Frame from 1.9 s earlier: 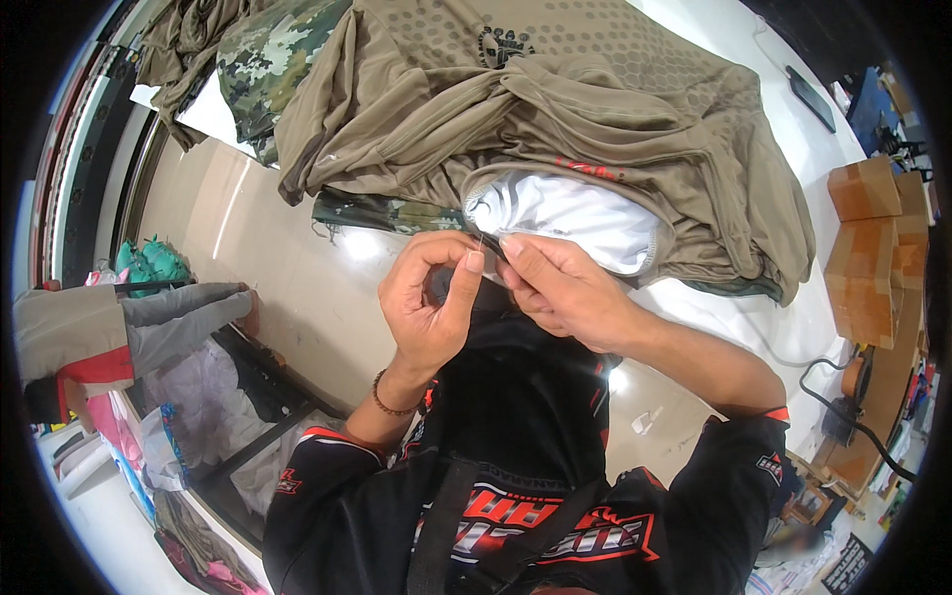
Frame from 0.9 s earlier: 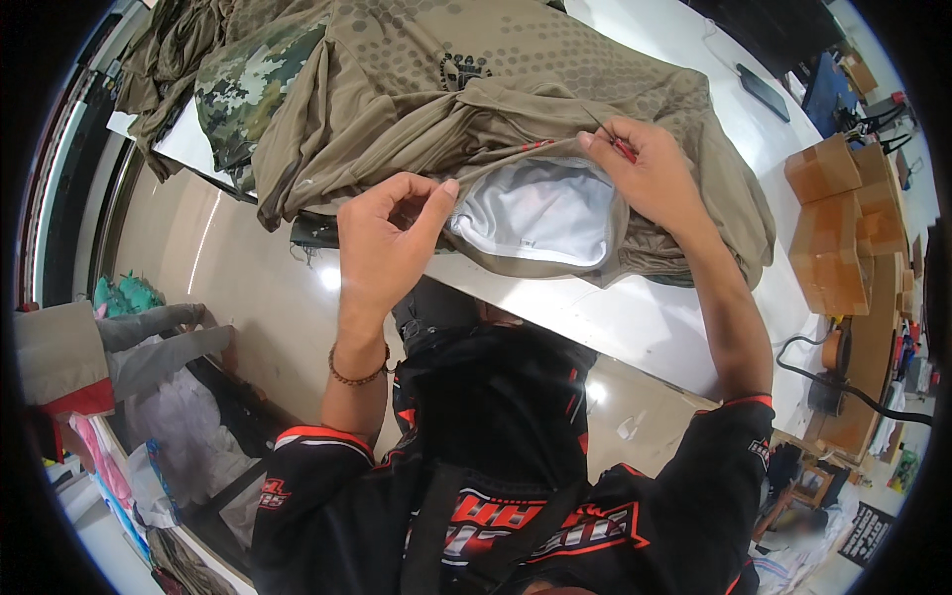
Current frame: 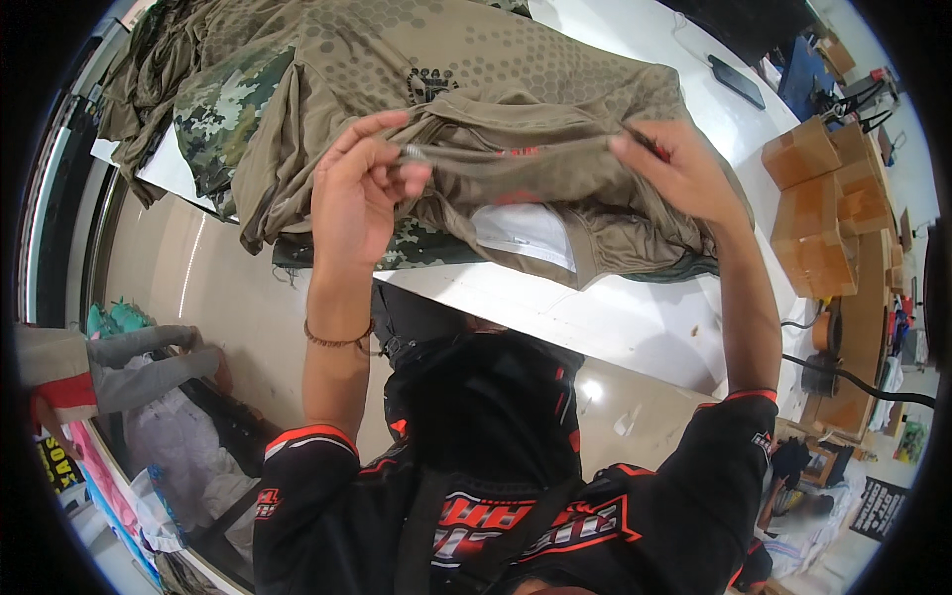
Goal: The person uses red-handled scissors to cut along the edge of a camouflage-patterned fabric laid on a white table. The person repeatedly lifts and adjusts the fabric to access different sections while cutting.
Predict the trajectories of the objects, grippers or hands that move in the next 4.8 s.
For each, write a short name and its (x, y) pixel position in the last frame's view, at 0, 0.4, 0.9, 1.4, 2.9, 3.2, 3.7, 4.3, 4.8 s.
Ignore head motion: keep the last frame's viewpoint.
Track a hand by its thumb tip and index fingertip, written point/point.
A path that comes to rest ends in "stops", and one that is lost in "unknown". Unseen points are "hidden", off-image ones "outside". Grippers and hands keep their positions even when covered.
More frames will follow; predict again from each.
red-handled scissors: (646, 143) (649, 137) (595, 235) (632, 236) (625, 258) (630, 261) (610, 290) (627, 282) (642, 275)
khaki printed shirt: (535, 220) (535, 220) (515, 203) (523, 202) (527, 206) (527, 204) (525, 200) (518, 201) (515, 205)
left hand: (387, 145)/(398, 114) (478, 224)/(477, 202) (455, 271)/(442, 222) (453, 234)/(449, 205) (583, 293)/(576, 283) (568, 273)/(563, 268) (560, 280)/(558, 278) (479, 336)/(474, 328) (471, 269)/(459, 228)
right hand: (610, 151)/(636, 163) (608, 127)/(625, 119) (570, 242)/(574, 222) (612, 235)/(618, 216) (593, 260)/(611, 242) (598, 259)/(610, 244) (609, 265)/(606, 318) (615, 267)/(624, 287) (591, 272)/(613, 269)

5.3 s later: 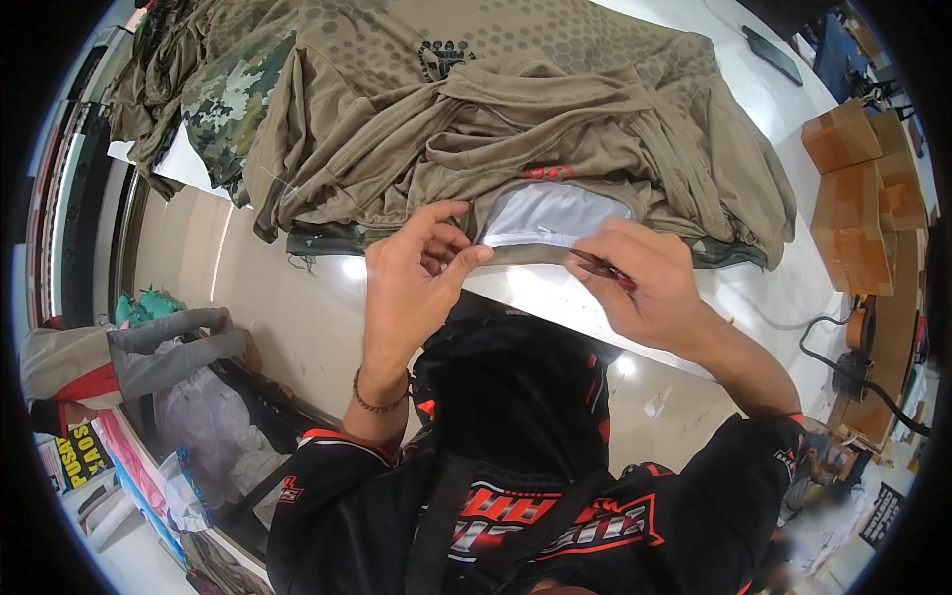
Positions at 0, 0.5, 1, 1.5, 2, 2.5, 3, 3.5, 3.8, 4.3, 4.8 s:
red-handled scissors: (607, 271) (533, 246) (528, 241) (515, 246) (500, 249) (478, 249) (568, 189) (587, 230) (581, 244) (560, 249) (544, 248)
left hand: (483, 251)/(462, 208) (439, 233)/(441, 212) (453, 253)/(462, 235) (465, 253)/(456, 243) (468, 258)/(460, 250) (462, 256)/(457, 254) (479, 263)/(483, 248) (516, 243)/(517, 232) (500, 235)/(502, 226) (508, 240)/(506, 239) (506, 239)/(502, 242)
right hand: (574, 274)/(577, 257) (508, 258)/(496, 230) (502, 256)/(499, 229) (503, 263)/(509, 237) (504, 268)/(511, 242) (496, 266)/(502, 241) (552, 202)/(553, 185) (559, 239)/(563, 214) (557, 260)/(563, 232) (550, 267)/(566, 243) (551, 265)/(567, 250)

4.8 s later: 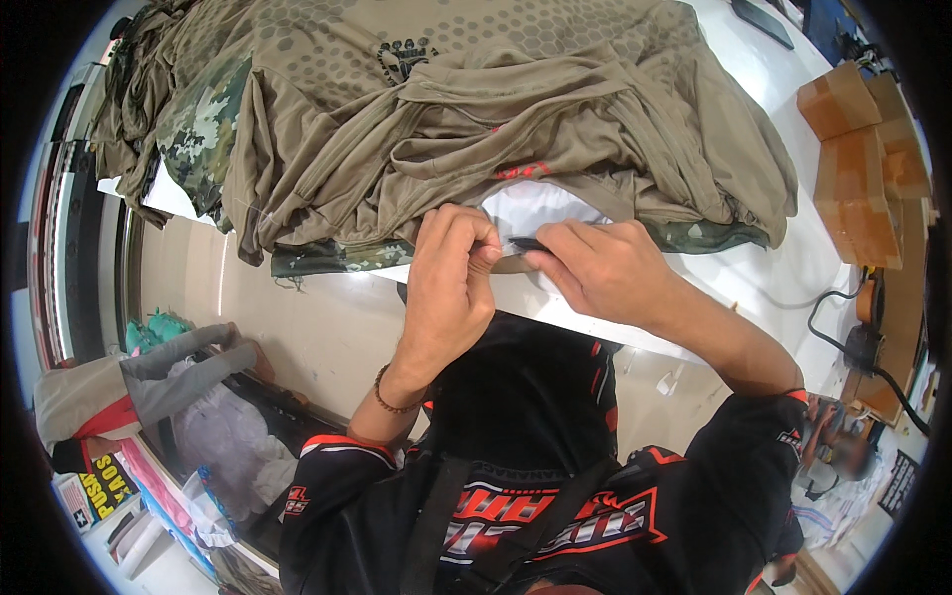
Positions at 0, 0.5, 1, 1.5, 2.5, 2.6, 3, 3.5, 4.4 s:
red-handled scissors: (531, 245) (513, 252) (502, 254) (621, 202) (649, 161) (671, 150) (668, 115) (669, 130) (682, 166)
khaki printed shirt: (516, 176) (514, 174) (516, 174) (516, 174) (496, 148) (503, 141) (516, 132) (516, 133) (490, 158)
left hand: (489, 239)/(485, 244) (468, 235)/(470, 239) (471, 254)/(479, 261) (300, 263)/(271, 261) (350, 182)/(377, 162) (357, 179)/(386, 155) (361, 177)/(395, 150) (358, 175)/(371, 160) (264, 253)/(249, 238)
right hand: (539, 262)/(554, 246) (519, 272)/(537, 250) (514, 271)/(537, 259) (580, 215)/(607, 185) (628, 152)/(634, 146) (637, 132)/(641, 137) (645, 109)/(638, 124) (615, 157)/(617, 124) (649, 205)/(637, 168)

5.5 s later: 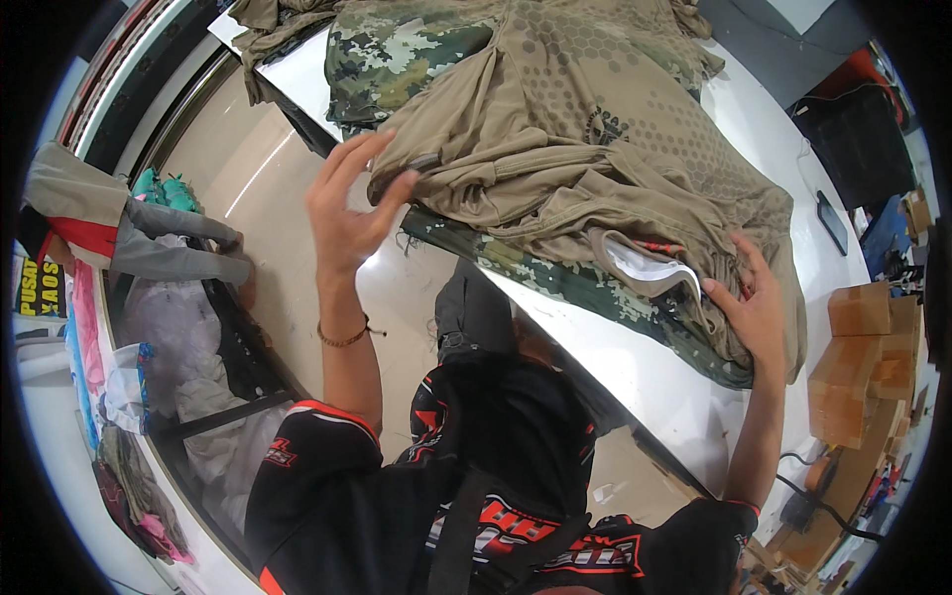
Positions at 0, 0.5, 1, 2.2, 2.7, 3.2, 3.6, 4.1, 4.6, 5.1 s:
red-handled scissors: hidden (722, 348) (790, 305) (712, 397) (697, 354) (739, 288) (754, 311) (771, 339) (784, 364) (808, 344)
khaki printed shirt: (617, 146) (617, 146) (617, 146) (617, 146) (617, 146) (635, 144) (665, 114) (648, 132) stops
khaki printed shirt: (610, 235) (605, 231) (620, 237) (649, 259) (649, 259) (658, 249) (679, 192) (662, 237) (668, 231) (579, 149)
green camouflage fabric: (550, 280) (550, 280) (550, 280) (550, 280) (550, 280) (550, 280) (550, 280) (550, 280) (550, 280) (644, 292)
left hand: (387, 166)/(380, 130) (317, 117)/(310, 104) (428, 110)/(408, 79) outside (485, 305)/(485, 196) (519, 199)/(540, 153) (575, 84)/(604, 51) (525, 156)/(567, 141) (541, 132)/(576, 118) (529, 255)/(552, 241)
right hand: (709, 281)/(726, 239) (702, 354)/(693, 335) (781, 284)/(760, 279) (684, 412)/(695, 390) (677, 368)/(683, 323) (723, 297)/(729, 275) (768, 206)/(784, 202) (766, 334)/(771, 307) (765, 371)/(771, 349) (789, 335)/(782, 348)

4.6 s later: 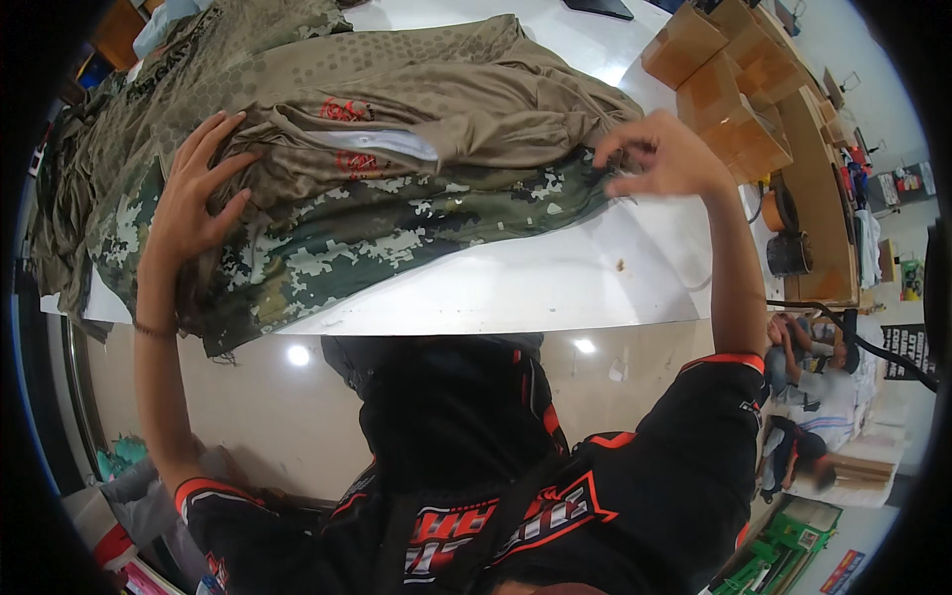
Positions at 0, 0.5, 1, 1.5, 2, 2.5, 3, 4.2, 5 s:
red-handled scissors: (632, 158) (641, 119) (640, 135) (358, 266) (279, 296) (228, 318) (252, 332) (271, 333) (249, 279)
khaki printed shirt: (402, 153) (291, 156) stops
green camouflage fabric: (409, 223) (446, 213) (408, 230) (297, 267) (312, 220) (318, 227) (306, 228) (325, 231) (350, 219)
left hand: (237, 191)/(249, 154) (299, 287)/(299, 264) (267, 266)/(259, 261) (197, 370)/(187, 363) (228, 338)/(221, 327) (245, 347)/(241, 347) (235, 355)/(229, 363) (261, 350)/(251, 355) (235, 374)/(211, 365)
right hand: (617, 181)/(605, 156) (613, 128)/(618, 145) (617, 158)/(617, 154) (352, 295)/(324, 283) (281, 317)/(242, 321) (197, 300)/(237, 340) (226, 333)/(274, 343) (236, 318)/(270, 342) (238, 304)/(229, 299)

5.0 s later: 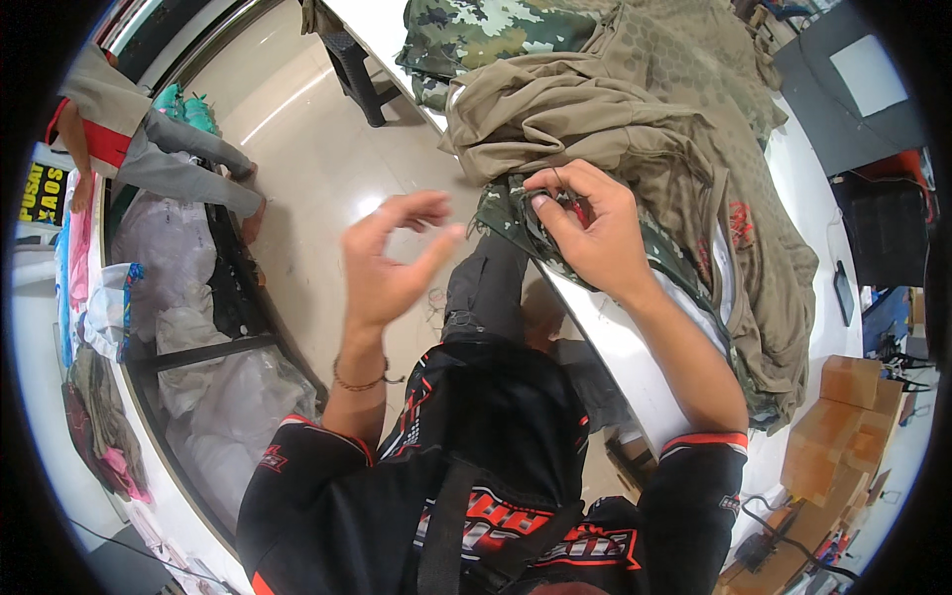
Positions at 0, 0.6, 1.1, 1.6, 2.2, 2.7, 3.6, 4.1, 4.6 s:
red-handled scissors: (574, 205) (582, 174) (578, 168) (564, 156) (572, 154) (565, 164) (594, 235) (564, 227) (560, 221)
green camouflage fabric: (647, 256) (638, 277) (634, 273) (625, 263) (623, 268) (615, 267) (632, 287) stops
left hand: (454, 231)/(445, 199) (523, 199)/(521, 190) (541, 207)/(538, 199) (497, 178)/(502, 180) (532, 202)/(529, 180) (529, 212)/(522, 205) (531, 232)/(528, 222) stops
right hand: (539, 203)/(534, 188) (560, 178)/(545, 167) (553, 176)/(538, 171) (542, 172)/(532, 174) (550, 166)/(540, 177) (542, 180)/(541, 190) (581, 204)/(571, 261) (565, 217)/(580, 262) (562, 211)/(577, 256)

